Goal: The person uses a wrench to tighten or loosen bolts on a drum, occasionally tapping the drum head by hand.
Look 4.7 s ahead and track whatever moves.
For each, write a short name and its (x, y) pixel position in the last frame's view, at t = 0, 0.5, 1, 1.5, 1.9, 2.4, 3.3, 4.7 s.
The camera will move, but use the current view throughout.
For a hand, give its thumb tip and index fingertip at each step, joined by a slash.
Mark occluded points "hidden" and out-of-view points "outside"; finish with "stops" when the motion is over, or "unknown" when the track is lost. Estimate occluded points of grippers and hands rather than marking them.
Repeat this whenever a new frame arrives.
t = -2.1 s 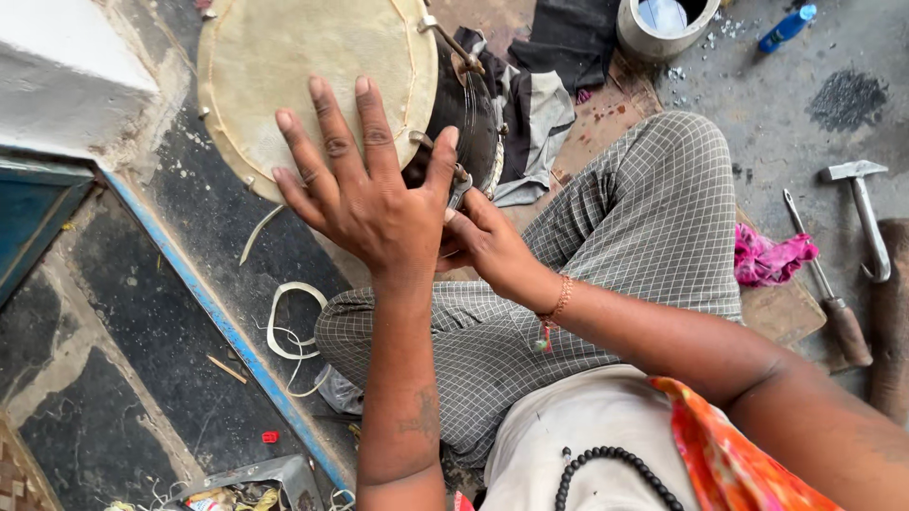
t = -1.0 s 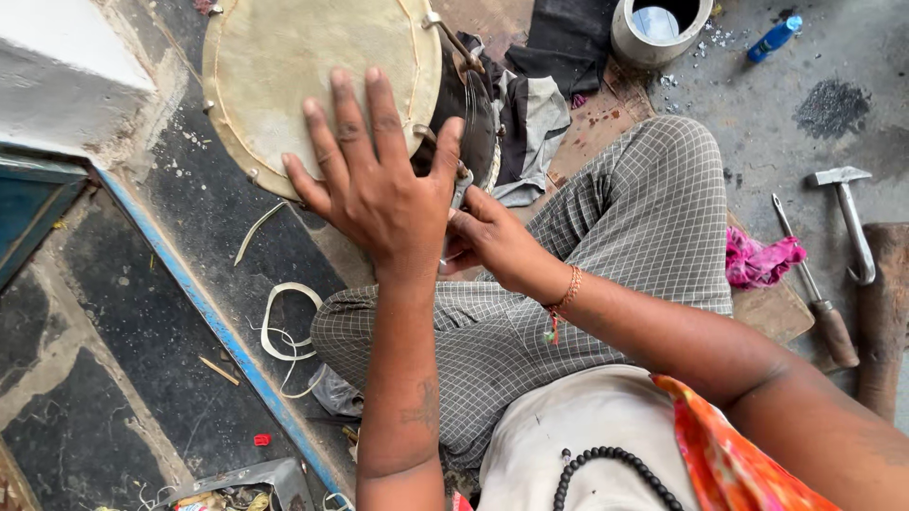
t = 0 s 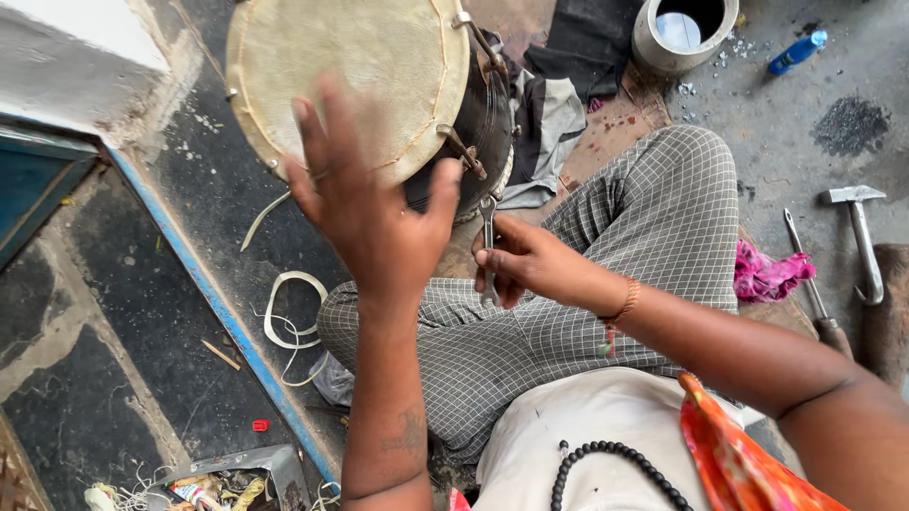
dark drum with cream head and metal bolts: (366, 97) (358, 79) (351, 84) (363, 94) (348, 107) (334, 116) stops
small silver wrench: (489, 253) (470, 185) (476, 219) (472, 261) (494, 272) (510, 252) (485, 252) (548, 238)
left hand: (467, 167)/(380, 95) (484, 116)/(400, 54) (466, 108)/(404, 65) (458, 154)/(390, 85) (486, 107)/(377, 49) (449, 176)/(314, 72) (413, 199)/(269, 163) (387, 164)/(259, 104)
right hand: (478, 250)/(481, 254) (458, 191)/(450, 202) (471, 191)/(458, 210) (460, 256)/(462, 262) (489, 271)/(488, 270) (509, 241)/(504, 247) (482, 244)/(475, 252) (532, 226)/(527, 249)

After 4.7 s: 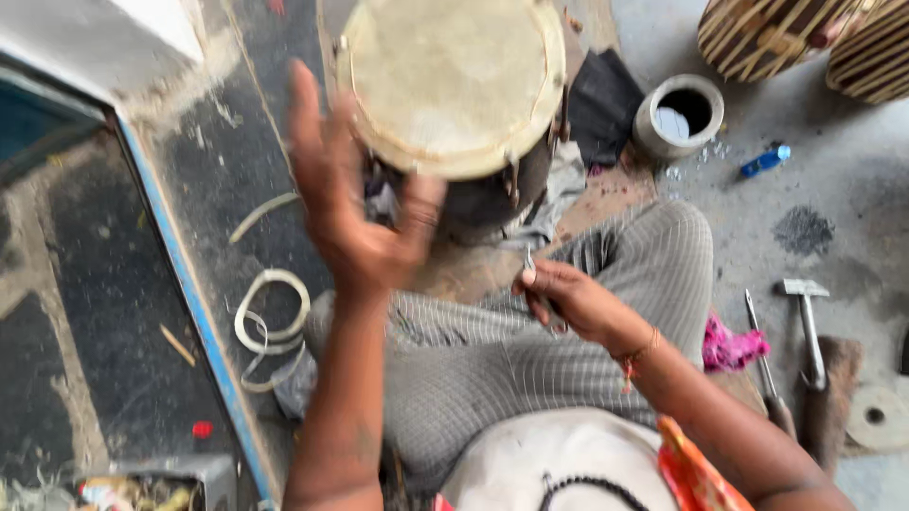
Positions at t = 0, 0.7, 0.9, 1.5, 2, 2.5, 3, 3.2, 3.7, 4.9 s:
dark drum with cream head and metal bolts: (454, 108) (440, 140) (441, 147) (454, 119) (442, 134) (442, 134) (442, 134) (442, 134) (442, 134) (451, 128)
small silver wrench: (540, 290) (537, 312) (533, 310) (490, 313) (501, 315) (483, 308) (485, 311) (490, 305) (488, 303) (513, 279)
left hand: (442, 188)/(359, 111) (478, 219)/(406, 178) (448, 242)/(402, 201) (452, 159)/(383, 77) (411, 198)/(311, 100) (437, 201)/(325, 141) (488, 209)/(390, 107) (478, 215)/(396, 135) (464, 212)/(400, 136) (494, 201)/(466, 140)
right hand: (527, 277)/(518, 297) (524, 301)/(518, 317) (522, 307)/(516, 318) (485, 310)/(472, 311) (496, 314)/(482, 313) (478, 299)/(466, 299) (482, 308)/(471, 310) (483, 304)/(472, 304) (479, 308)/(468, 305) (501, 258)/(511, 292)

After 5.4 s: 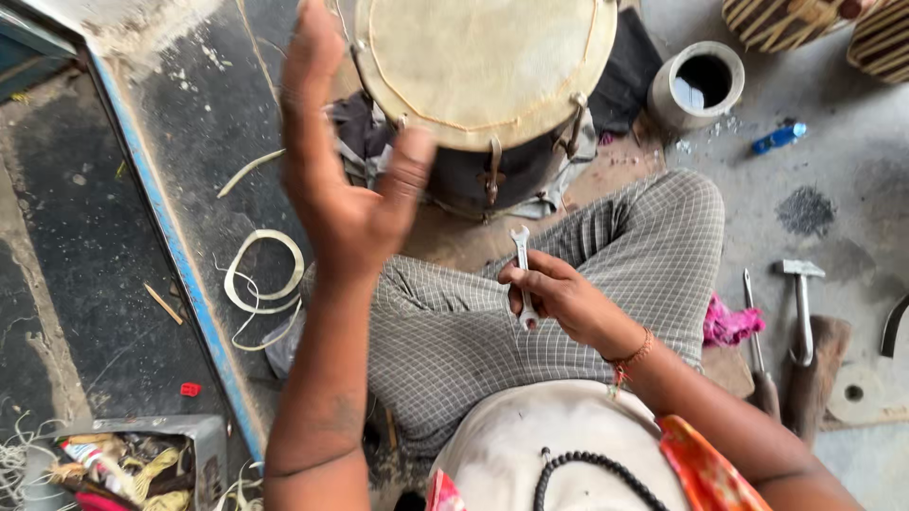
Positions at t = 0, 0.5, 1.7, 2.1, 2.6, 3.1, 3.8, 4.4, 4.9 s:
dark drum with cream head and metal bolts: (483, 88) (483, 88) (483, 88) (493, 93) (489, 81) (486, 95) (499, 86) (497, 75) (487, 95)
small silver wrench: (524, 278) (497, 288) (525, 263) (463, 259) (493, 254) (542, 264) (482, 280) (473, 247) (521, 291)
left hand: (452, 159)/(368, 57) (570, 135)/(505, 48) (521, 185)/(470, 89) (530, 181)/(492, 81) (518, 167)/(503, 87) (513, 197)/(487, 108) (514, 185)/(438, 73) (529, 168)/(515, 94) (504, 202)/(478, 116)
right hand: (519, 276)/(504, 284) (499, 279)/(480, 277) (521, 264)/(504, 264) (460, 250)/(449, 240) (494, 245)/(483, 260) (552, 269)/(532, 279) (469, 287)/(465, 279) (480, 254)/(456, 235) (517, 295)/(520, 319)

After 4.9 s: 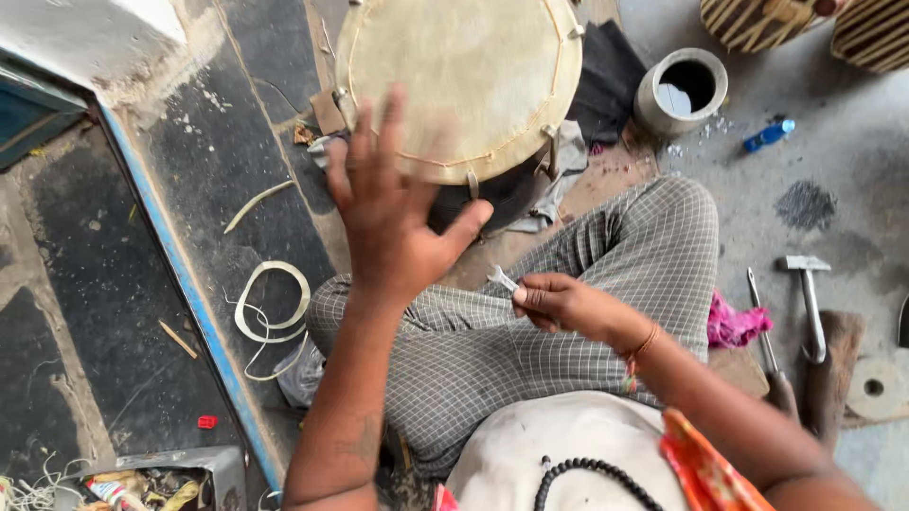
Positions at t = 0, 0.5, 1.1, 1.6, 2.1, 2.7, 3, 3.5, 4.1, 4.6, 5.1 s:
small silver wrench: (520, 292) (509, 306) (452, 267) (527, 234) (531, 293) (525, 304) (474, 293) (455, 267) (523, 246) (536, 296) (512, 302)
left hand: (488, 207)/(451, 126) (549, 195)/(477, 93) (510, 214)/(476, 101) (497, 176)/(472, 110) (499, 230)/(427, 141) (468, 225)/(441, 118) (509, 230)/(468, 112) (506, 196)/(463, 116) (482, 197)/(457, 127) (478, 218)/(405, 127) (482, 205)/(396, 123)
right hand: (516, 296)/(521, 321) (495, 300)/(503, 315) (450, 265)/(438, 254) (519, 234)/(524, 259) (529, 291)/(530, 314) (512, 308)/(527, 326) (472, 295)/(463, 297) (439, 259)/(418, 254) (523, 240)/(525, 265) (531, 292)/(529, 310) (502, 306)/(507, 320)

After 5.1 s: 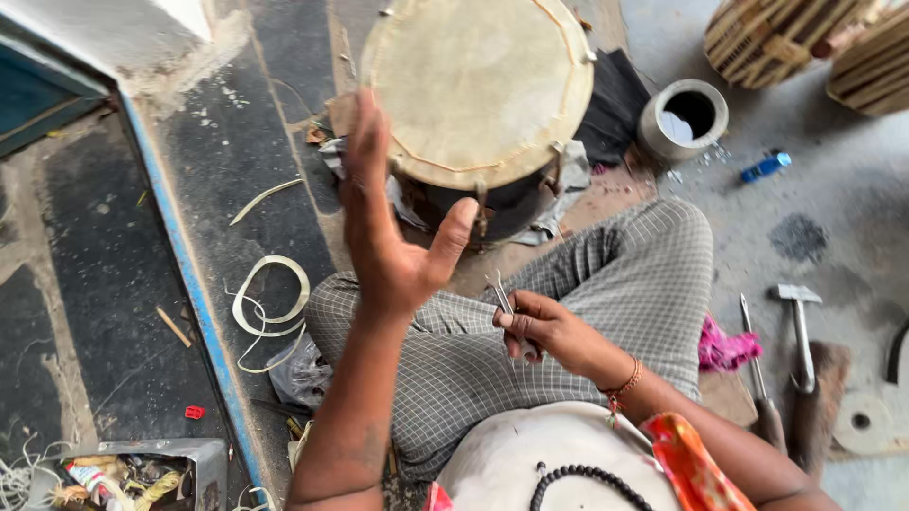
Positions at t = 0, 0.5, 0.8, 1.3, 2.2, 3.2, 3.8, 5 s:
dark drum with cream head and metal bolts: (476, 114) (467, 98) (470, 94) (457, 106) (474, 109) (423, 85) (428, 80) (450, 96)
small silver wrench: (511, 314) (445, 259) (441, 277) (519, 293) (566, 181) (609, 135) (519, 230) hidden
left hand: (489, 213)/(411, 128) (507, 205)/(458, 99) (500, 185)/(460, 111) (475, 198)/(404, 121) (436, 202)/(352, 74) (436, 188)/(363, 73) (511, 164)/(465, 61) (474, 171)/(454, 91)
right hand: (501, 317)/(506, 332) (442, 257)/(431, 253) (455, 243)/(438, 241) (515, 292)/(516, 317) (553, 182)/(561, 182) (589, 142)/(589, 144) (511, 234)/(495, 234) (421, 218)/(402, 216)

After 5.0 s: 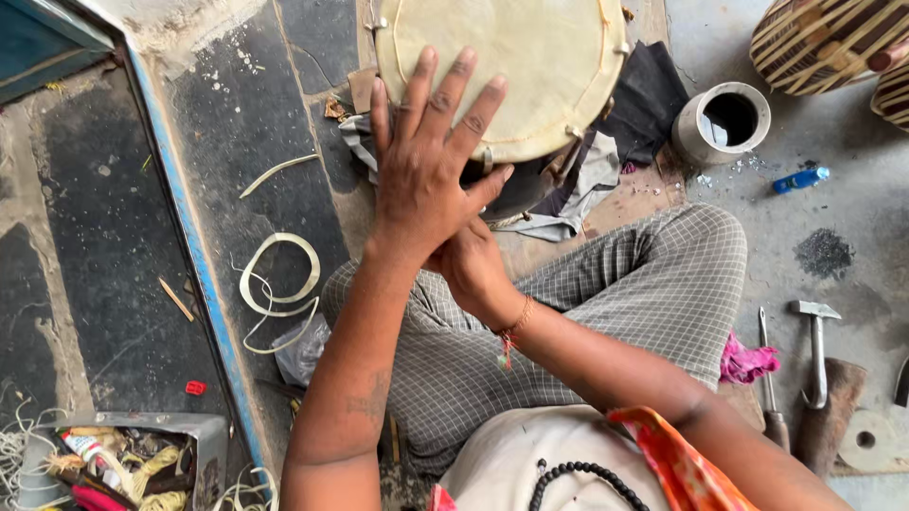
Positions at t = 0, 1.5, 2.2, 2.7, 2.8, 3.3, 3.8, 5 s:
dark drum with cream head and metal bolts: (497, 94) (472, 112) (501, 91) (501, 91) (489, 99) (489, 82) (491, 87) (491, 98)
small silver wrench: hidden (516, 324) (523, 320) (457, 263) (437, 276) (468, 270) (499, 264) (456, 256)
left hand: (512, 174)/(504, 89) (538, 201)/(544, 93) (467, 181)/(432, 60) (520, 182)/(474, 82) (516, 200)/(495, 101) (507, 171)/(506, 105) (523, 183)/(496, 101) (516, 207)/(509, 101)
right hand: (447, 217)/(427, 213) (504, 311)/(504, 332) (510, 307)/(511, 326) (455, 258)/(441, 257) (443, 249)/(431, 250) (443, 214)/(429, 199) (494, 244)/(492, 272) (446, 257)/(439, 244)

